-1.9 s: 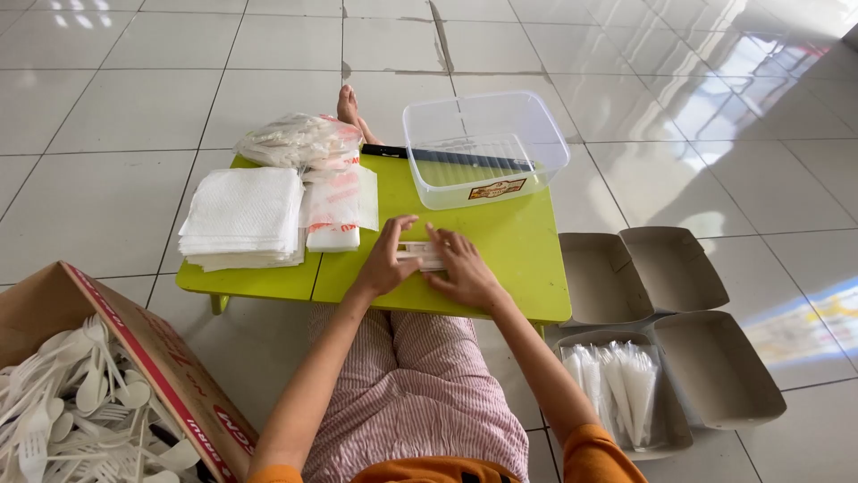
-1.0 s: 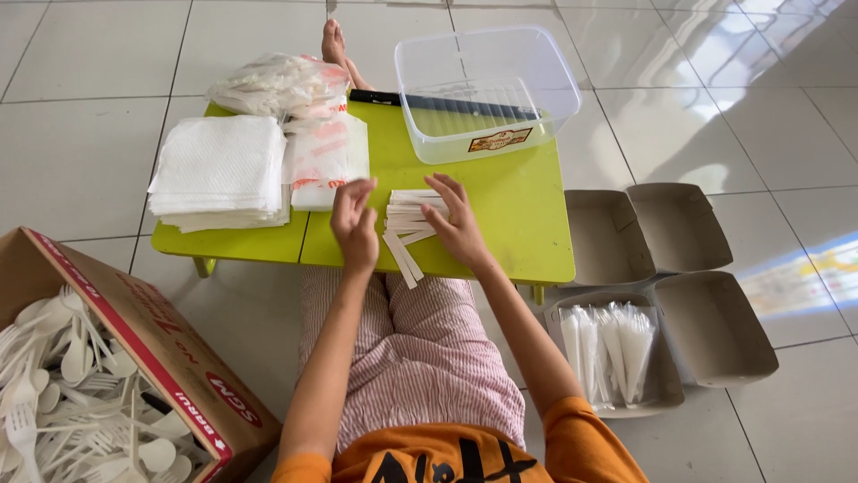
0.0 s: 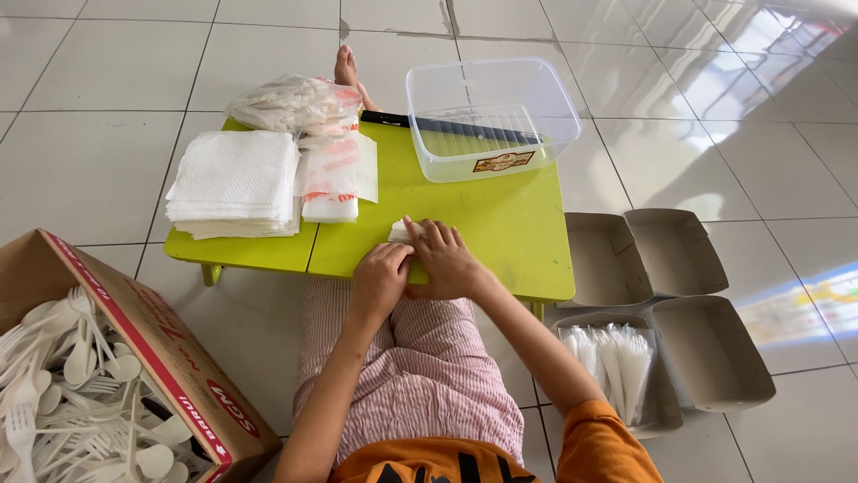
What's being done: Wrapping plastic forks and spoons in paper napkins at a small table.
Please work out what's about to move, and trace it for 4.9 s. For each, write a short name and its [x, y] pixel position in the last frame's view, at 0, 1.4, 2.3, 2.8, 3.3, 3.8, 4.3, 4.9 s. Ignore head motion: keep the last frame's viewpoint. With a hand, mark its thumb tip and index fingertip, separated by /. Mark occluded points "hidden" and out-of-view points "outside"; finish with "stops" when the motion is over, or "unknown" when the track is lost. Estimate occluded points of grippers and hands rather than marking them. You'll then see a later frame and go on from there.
bunch of white paper-wrapped toothpicks: [399, 233] [363, 180] hidden hidden hidden hidden hidden hidden
white paper napkin: hidden hidden hidden hidden hidden hidden [418, 217] [431, 229]
white paper napkin: hidden hidden hidden hidden hidden hidden [422, 206] [439, 214]
left hand: [408, 258]/[413, 252] [326, 181]/[324, 171] [316, 128]/[321, 113] [291, 184]/[277, 156] [289, 213]/[281, 189] [272, 199]/[278, 182] [358, 272]/[385, 254] [365, 276]/[391, 261]
right hand: [405, 297]/[406, 220] [384, 189]/[372, 168] [324, 135]/[323, 115] [352, 145]/[353, 134] [337, 155]/[334, 152] [298, 193]/[277, 160] [445, 188]/[450, 189] [469, 207]/[476, 203]

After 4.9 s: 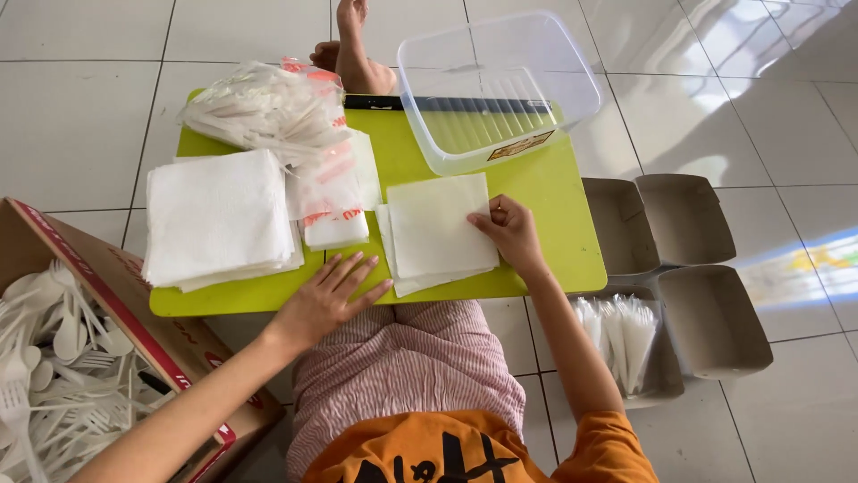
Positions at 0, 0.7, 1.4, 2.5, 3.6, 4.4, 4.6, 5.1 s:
white paper napkin: [441, 225] [533, 192] [557, 212] [553, 222] [558, 230] stops
left hand: [362, 293]/[390, 281] [440, 297]/[455, 264] [441, 295]/[443, 286] [449, 305]/[451, 273] [430, 298]/[438, 290] [440, 303]/[448, 276] stops
right hand: [473, 220]/[481, 214] [576, 200]/[568, 199] [585, 216]/[624, 205] [580, 216]/[634, 215] [509, 276]/[527, 251] [500, 281]/[518, 258] stops

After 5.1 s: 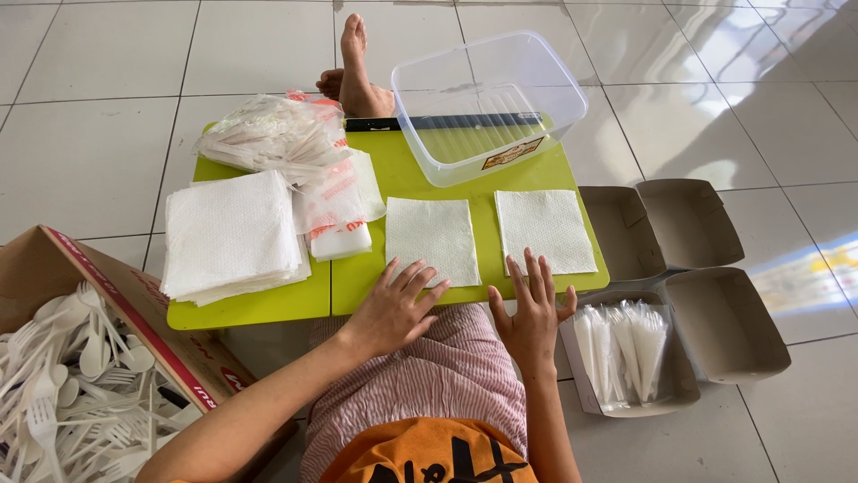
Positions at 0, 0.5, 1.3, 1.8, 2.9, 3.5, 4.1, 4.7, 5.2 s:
white plastic fork and spoon set: hidden hidden hidden hidden hidden outside outside [7, 472] outside
left hand: [432, 314]/[443, 283] [346, 332]/[362, 308] outside/[114, 462] [110, 457]/[97, 450] outside/[76, 481] outside outside outside outside
right hand: [489, 285]/[507, 258] [366, 304]/[370, 259] [133, 366]/[86, 368] [81, 388]/[64, 394] [35, 397]/[17, 389] [7, 468]/outside outside [26, 476]/[14, 462] [72, 436]/[49, 433]

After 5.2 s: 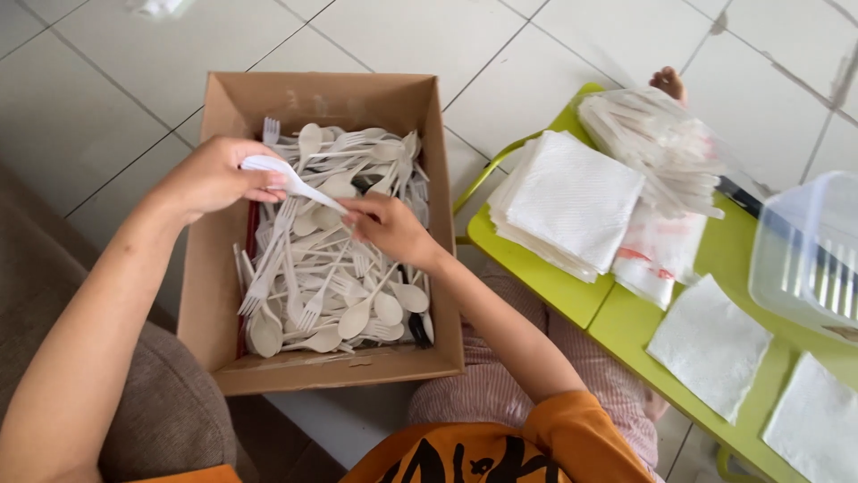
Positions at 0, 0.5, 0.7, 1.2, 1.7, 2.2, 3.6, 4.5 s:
white paper napkin: [711, 347] [711, 347] [711, 347] [712, 321] [712, 319] [703, 335] [715, 348] [714, 335]
white plastic fork and spoon set: [302, 188] [562, 286] [634, 325] [657, 349] [664, 352] [646, 344] [642, 338] [672, 351]
left hand: [276, 178]/[282, 168] [527, 289]/[559, 285] [597, 334]/[635, 316] [612, 367]/[650, 344] [636, 341]/[655, 340] [617, 315]/[641, 316] [613, 320]/[634, 316] [646, 335]/[643, 331]
right hand: [352, 215]/[339, 198] [592, 312]/[579, 293] [660, 354]/[650, 338] [690, 369]/[681, 358] [694, 369]/[689, 356] [672, 371]/[666, 352] [661, 366]/[662, 347] [705, 391]/[707, 380]

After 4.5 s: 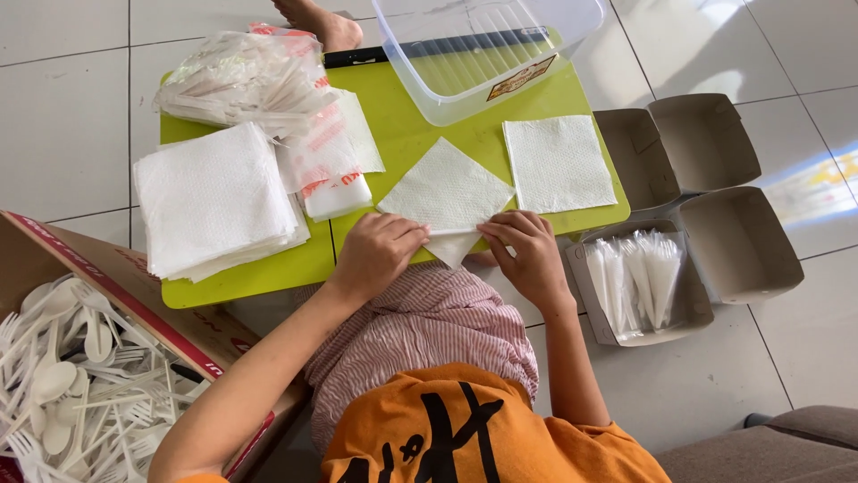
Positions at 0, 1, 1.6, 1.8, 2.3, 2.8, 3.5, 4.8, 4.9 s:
left hand: [425, 236]/[422, 234] [421, 229]/[421, 227] [411, 238]/[424, 232] [407, 237]/[432, 215] [412, 235]/[424, 224] [398, 248]/[419, 226] [409, 241]/[413, 210] [386, 229]/[387, 220] [382, 228]/[386, 218]
right hand: [487, 237]/[481, 228] [489, 235]/[478, 217] [457, 236]/[450, 231] [446, 210]/[443, 205] [435, 238]/[442, 222] [452, 242]/[445, 224] [463, 231]/[441, 214] [472, 222]/[463, 215] [472, 221]/[463, 216]

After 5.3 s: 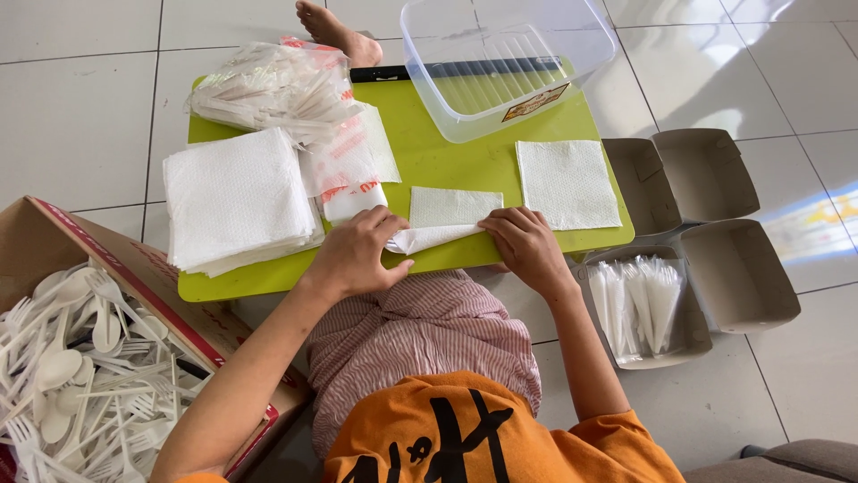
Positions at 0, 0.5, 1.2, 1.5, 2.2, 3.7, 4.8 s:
white paper napkin: [446, 221] [448, 224] [443, 225] [444, 225] [439, 226] [433, 227] [384, 234]
white plastic fork and spoon set: [418, 241] [418, 239] [417, 235] [414, 231] [409, 233] [413, 226] [368, 220]
left hand: [405, 256]/[405, 226] [402, 239]/[401, 232] [393, 249]/[402, 221] [400, 239]/[403, 211] [387, 248]/[400, 220] [394, 231]/[405, 214] [346, 210]/[354, 213]
right hand: [493, 231]/[479, 223] [489, 234]/[482, 228] [488, 232]/[481, 226] [488, 233]/[480, 224] [486, 227]/[476, 221] [478, 236]/[473, 228] [416, 253]/[410, 244]

